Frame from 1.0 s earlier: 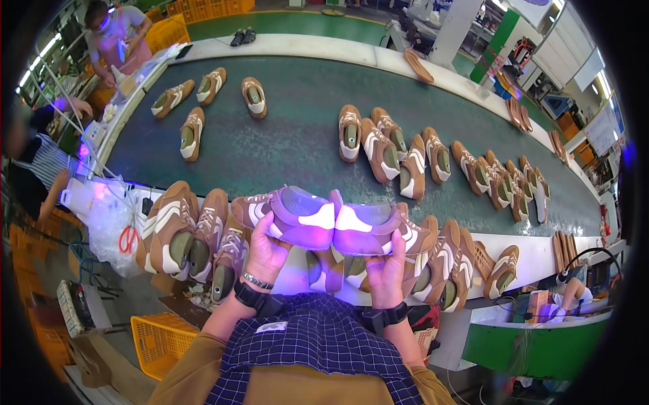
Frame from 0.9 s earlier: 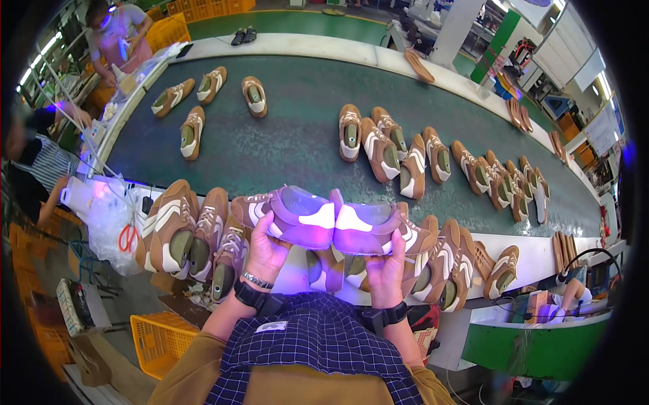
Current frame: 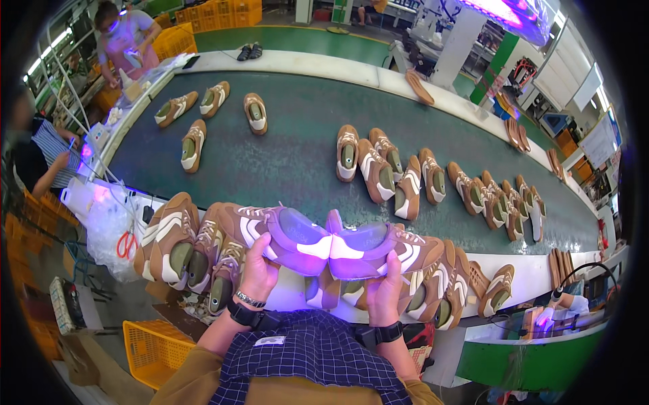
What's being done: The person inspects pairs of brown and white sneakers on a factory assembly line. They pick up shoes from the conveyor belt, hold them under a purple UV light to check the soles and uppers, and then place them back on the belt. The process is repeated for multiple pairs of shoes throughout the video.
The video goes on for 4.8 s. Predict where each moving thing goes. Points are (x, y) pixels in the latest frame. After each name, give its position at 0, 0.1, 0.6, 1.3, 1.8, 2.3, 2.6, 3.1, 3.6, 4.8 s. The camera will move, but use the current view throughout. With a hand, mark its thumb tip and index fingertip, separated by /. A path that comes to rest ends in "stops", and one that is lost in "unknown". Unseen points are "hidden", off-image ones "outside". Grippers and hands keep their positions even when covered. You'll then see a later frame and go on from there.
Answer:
brown and white sneaker: (276, 236) (275, 235) (280, 239) (227, 163) stops
brown and white sneaker: (383, 251) (385, 250) (366, 255) (343, 192) (307, 114) stops
brown and white sneaker: (324, 287) (324, 287) (324, 287) (324, 287) (328, 257) (334, 260) (341, 260) (344, 259) (350, 277) (350, 277)
brown and white sneaker: (347, 153) (347, 153) (347, 153) (347, 153) (347, 153) (347, 153) (347, 153) (347, 153) (349, 155) (338, 212)
brown and white sneaker: (226, 275) (226, 275) (226, 275) (226, 275) (226, 275) (226, 275) (226, 275) (226, 275) (226, 275) (243, 263)
left hand: (265, 235)/(272, 225) (264, 234)/(270, 225) (261, 232)/(275, 223) (271, 219)/(281, 221) (317, 255)/(318, 252) (316, 256)/(319, 255) (319, 251)/(325, 243) (323, 265)/(336, 257) (303, 258)/(314, 244) (254, 295)/(230, 273)
right hand: (395, 253)/(387, 242) (395, 254)/(388, 242) (389, 252)/(372, 238) (356, 168)/(329, 166) (351, 182)/(351, 184) (338, 252)/(341, 247) (354, 245)/(335, 246) (348, 199)/(358, 194) (341, 159)/(354, 158) (352, 230)/(340, 219)

